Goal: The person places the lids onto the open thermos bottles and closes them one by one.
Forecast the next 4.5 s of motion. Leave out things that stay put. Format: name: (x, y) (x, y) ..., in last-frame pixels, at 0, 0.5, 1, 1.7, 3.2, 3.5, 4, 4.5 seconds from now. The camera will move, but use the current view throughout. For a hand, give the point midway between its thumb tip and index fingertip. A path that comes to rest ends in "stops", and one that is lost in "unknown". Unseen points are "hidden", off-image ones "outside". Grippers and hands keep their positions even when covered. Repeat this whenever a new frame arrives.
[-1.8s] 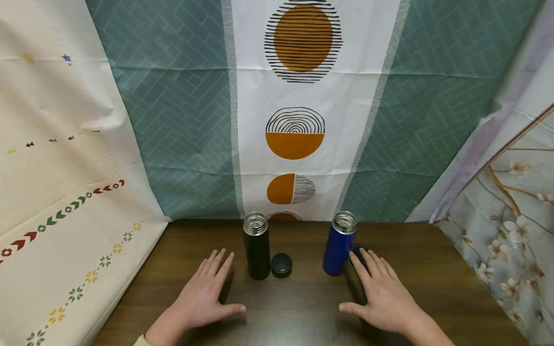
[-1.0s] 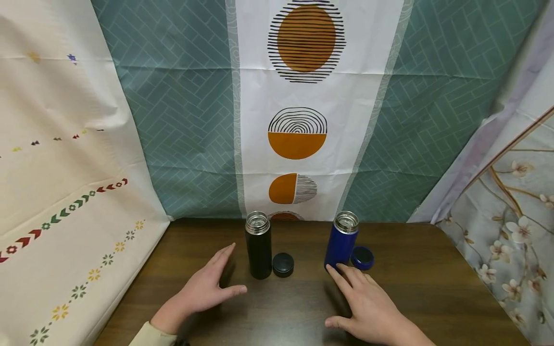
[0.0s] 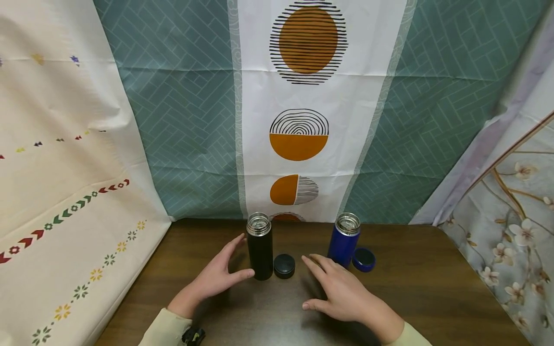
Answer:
left hand: (245, 252) (252, 248) (256, 245) (259, 242) (262, 244) (262, 245) (262, 246) (266, 249)
right hand: (300, 280) (290, 274) (281, 266) (276, 266) (278, 267) (278, 268) (280, 272) (283, 272)

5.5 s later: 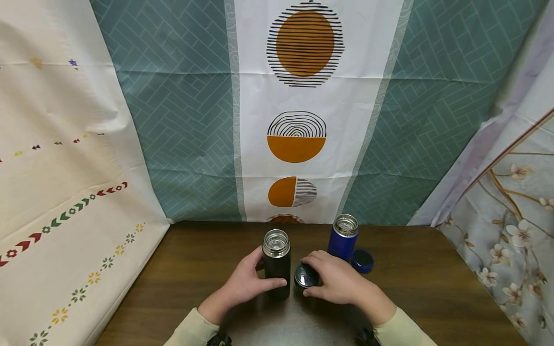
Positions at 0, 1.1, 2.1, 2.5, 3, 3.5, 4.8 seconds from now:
black thermos bottle: (277, 268) (290, 290) stops
black thermos lid: (306, 276) (323, 279) (328, 262) (328, 253) (326, 247) (322, 244) (311, 248)
left hand: (280, 265) (294, 288) stops
right hand: (300, 278) (315, 282) (321, 265) (320, 256) (319, 249) (314, 247) (303, 251)

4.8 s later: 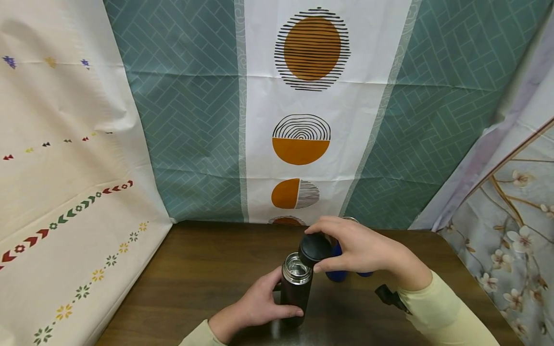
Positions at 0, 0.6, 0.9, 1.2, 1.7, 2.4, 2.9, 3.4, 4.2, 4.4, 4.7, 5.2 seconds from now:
black thermos lid: (315, 249) (306, 255) (301, 257) (299, 258) (298, 261) stops
right hand: (307, 252) (298, 260) (294, 263) (292, 264) (291, 266) (291, 269) (291, 269) (291, 269) (290, 263) stops

